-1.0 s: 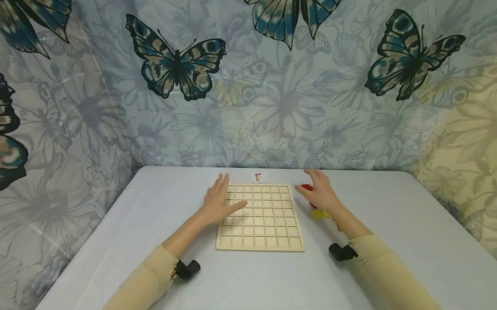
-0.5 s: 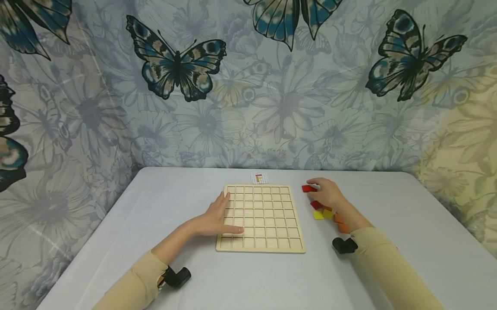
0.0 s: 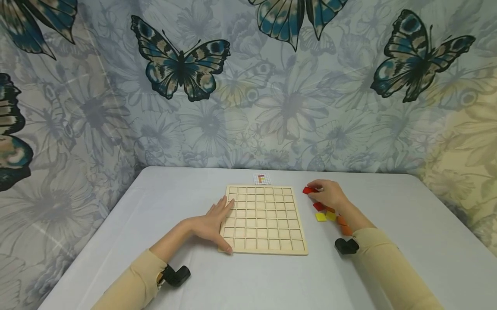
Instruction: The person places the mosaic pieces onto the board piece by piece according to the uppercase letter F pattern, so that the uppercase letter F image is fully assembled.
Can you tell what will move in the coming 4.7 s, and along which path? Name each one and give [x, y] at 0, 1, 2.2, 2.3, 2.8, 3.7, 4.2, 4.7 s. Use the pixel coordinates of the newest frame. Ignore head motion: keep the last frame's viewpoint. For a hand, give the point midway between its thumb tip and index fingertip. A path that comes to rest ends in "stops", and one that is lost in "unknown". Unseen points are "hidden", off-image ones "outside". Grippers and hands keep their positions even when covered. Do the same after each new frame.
red square tile: [308, 190] [286, 189] [254, 196] stops
right hand: [315, 190] [292, 189] [261, 197] [261, 197] [259, 198] [261, 196] [281, 187] [306, 186]

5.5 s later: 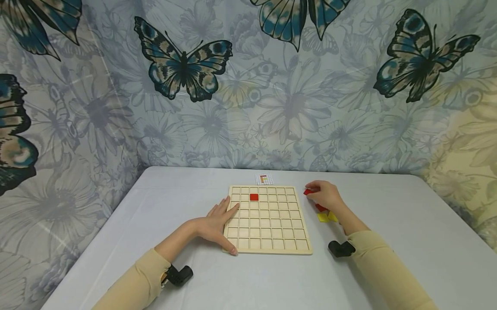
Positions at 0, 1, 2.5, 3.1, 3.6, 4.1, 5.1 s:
red square tile: [308, 192] [299, 190] [265, 197] stops
right hand: [315, 191] [306, 188] [270, 198] [270, 197] [279, 194] [303, 195] [317, 204]

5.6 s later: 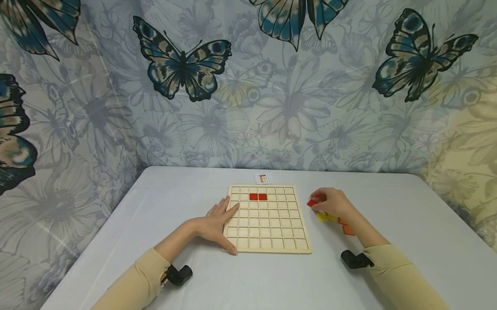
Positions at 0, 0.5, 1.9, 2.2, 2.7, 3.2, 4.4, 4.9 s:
red square tile: [313, 202] [302, 199] [273, 197] stops
orange square tile: [332, 208] [332, 208] [332, 208] [332, 208] [332, 208] hidden [319, 204] [319, 203]
right hand: [318, 204] [308, 198] [279, 196] [279, 196] [282, 194] [303, 193] [324, 204] [327, 205]

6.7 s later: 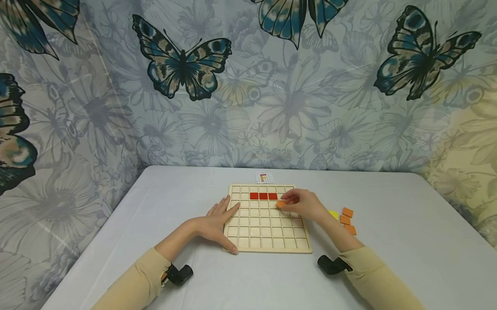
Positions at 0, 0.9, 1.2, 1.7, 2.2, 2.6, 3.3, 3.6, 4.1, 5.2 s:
orange square tile: [281, 204] [265, 207] [260, 207] [255, 204] stops
right hand: [288, 205] [272, 209] [266, 208] [262, 205] [262, 206] [266, 205] [285, 208] [297, 208] [319, 210] [346, 209]

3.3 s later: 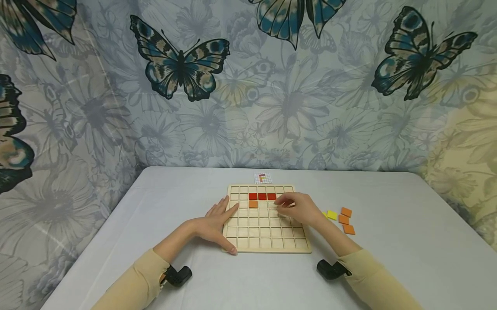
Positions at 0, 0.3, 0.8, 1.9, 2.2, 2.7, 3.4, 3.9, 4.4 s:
orange square tile: [346, 212] [346, 212] hidden [337, 206] [337, 206] [328, 204] [308, 204] [297, 206] [286, 208]
right hand: [283, 208] [295, 208] [317, 210] [344, 208] [344, 207] [336, 205] [314, 205] [303, 206] [292, 209]

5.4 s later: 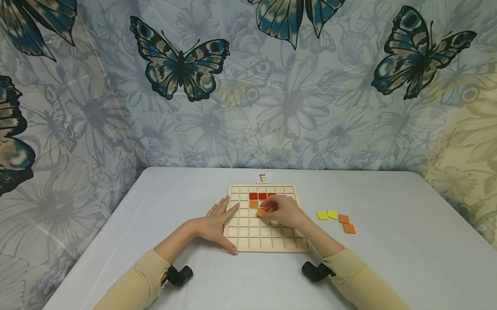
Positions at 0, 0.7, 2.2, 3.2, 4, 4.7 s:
right hand: [268, 214] [262, 213] [298, 210] [341, 213] [343, 219] [340, 219]

